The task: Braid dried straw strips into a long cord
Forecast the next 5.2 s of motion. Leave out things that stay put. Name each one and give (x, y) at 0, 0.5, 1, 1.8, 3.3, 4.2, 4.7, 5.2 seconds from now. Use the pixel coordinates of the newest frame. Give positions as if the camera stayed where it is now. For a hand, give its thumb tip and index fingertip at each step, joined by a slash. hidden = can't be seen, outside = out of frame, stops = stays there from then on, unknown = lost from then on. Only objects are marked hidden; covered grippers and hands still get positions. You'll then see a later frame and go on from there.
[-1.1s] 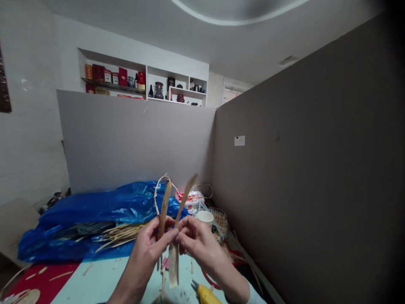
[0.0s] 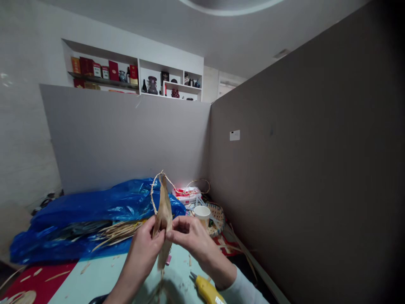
long braided straw cord: (154, 205) (154, 205) (154, 205) (154, 205) (171, 216) (175, 216) (173, 221) (172, 224)
narrow dried straw strip: (168, 226) (234, 194) (264, 207) (221, 221) outside (179, 280) (181, 282) (181, 284)
wide dried straw strip: (160, 220) (152, 225) (216, 269) hidden (275, 290) stops
left hand: (170, 229)/(168, 223) (163, 228)/(160, 227) (234, 264)/(227, 273) (153, 252)/(153, 254) (171, 275)/(161, 297) (171, 280)/(161, 298) (169, 277)/(169, 290) (173, 279)/(171, 292)
right hand: (164, 233)/(170, 235) (240, 208)/(238, 209) (261, 199)/(254, 209) (219, 225)/(213, 226) (180, 277)/(177, 277) (185, 298)/(179, 292) (182, 299)/(175, 283) (181, 295)/(175, 285)

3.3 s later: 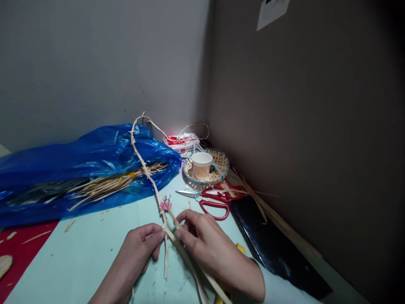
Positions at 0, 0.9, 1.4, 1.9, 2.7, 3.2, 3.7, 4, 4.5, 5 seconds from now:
narrow dried straw strip: (199, 266) (180, 228) (182, 227) (183, 230) (174, 237) (167, 244) (163, 271) (160, 278) (157, 287) (160, 282)
left hand: (170, 226)/(160, 246) (170, 231)/(160, 247) (167, 227)/(170, 234) (172, 230)/(172, 238) (171, 228)/(163, 249) (171, 230)/(163, 246) (171, 232)/(163, 246) (172, 237)/(164, 243) (170, 237)/(164, 245) (167, 231)/(164, 246)
right hand: (180, 230)/(177, 228) (187, 244)/(180, 239) (184, 242)/(176, 229) (183, 240)/(176, 231) (182, 248)/(181, 253) (178, 258)/(168, 255) (175, 239)/(172, 239) (177, 238)/(171, 241) (167, 233)/(169, 243) (169, 245)/(169, 252)

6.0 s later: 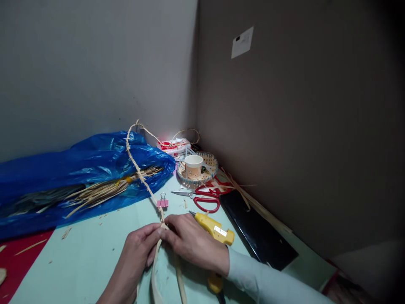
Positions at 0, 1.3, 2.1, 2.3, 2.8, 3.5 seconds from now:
narrow dried straw strip: (178, 272) (178, 276) (203, 275) (210, 282) hidden hidden
left hand: (171, 227)/(171, 233) (167, 262)/(175, 245) (173, 225)/(170, 233) (171, 227)/(170, 238) (168, 230)/(169, 242) (169, 233)/(169, 234)
right hand: (165, 228)/(168, 235) (169, 229)/(163, 239) (171, 229)/(168, 247) (174, 229)/(175, 237) (176, 244)/(172, 242) (167, 255)/(167, 253)

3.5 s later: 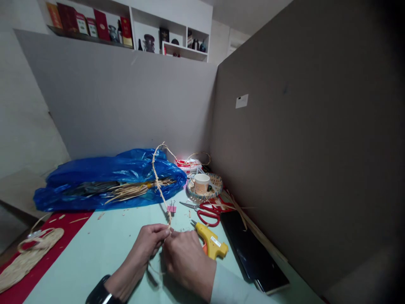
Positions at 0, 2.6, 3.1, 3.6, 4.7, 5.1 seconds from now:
narrow dried straw strip: hidden hidden hidden hidden (183, 276) (175, 273)

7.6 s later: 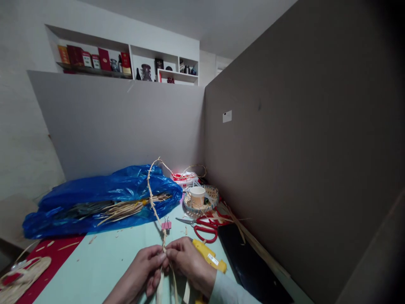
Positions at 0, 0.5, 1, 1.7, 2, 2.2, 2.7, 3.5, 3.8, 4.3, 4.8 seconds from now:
narrow dried straw strip: (158, 291) outside outside outside outside outside outside outside outside outside outside
left hand: (171, 249)/(166, 262) (168, 255)/(163, 265) (161, 262)/(158, 270) (168, 257)/(156, 272) (166, 261)/(155, 274) (166, 261)/(156, 273) (162, 259)/(156, 275) (168, 254)/(166, 257) (173, 254)/(166, 266) (169, 260)/(164, 275) (168, 257)/(165, 269)
right hand: (166, 254)/(162, 267) (170, 255)/(167, 267) (162, 279)/(158, 281) (163, 262)/(162, 267) (168, 261)/(163, 270) (170, 261)/(164, 272) (167, 258)/(164, 274) (165, 259)/(164, 269) (168, 260)/(163, 274) (168, 272)/(165, 273) (170, 248)/(170, 257)

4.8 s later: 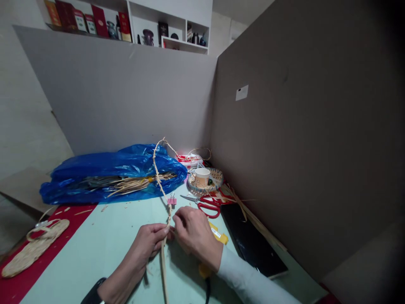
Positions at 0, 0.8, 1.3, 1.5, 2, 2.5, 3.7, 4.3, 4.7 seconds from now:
narrow dried straw strip: (163, 270) (162, 269) (165, 279) (167, 284) (158, 271) (155, 279) (139, 280) (170, 280) (191, 279)
left hand: (175, 227)/(171, 237) (168, 229)/(167, 241) (174, 246)/(180, 254) (170, 233)/(170, 247) (179, 228)/(174, 238) (173, 233)/(168, 242) (172, 231)/(165, 245) (169, 245)/(176, 249) (173, 228)/(172, 232)
right hand: (176, 220)/(176, 227) (172, 229)/(172, 238) (173, 230)/(173, 239) (171, 230)/(171, 238) (175, 230)/(170, 241) (176, 235)/(179, 243) (170, 231)/(170, 241) (169, 231)/(170, 243) (171, 231)/(172, 240)

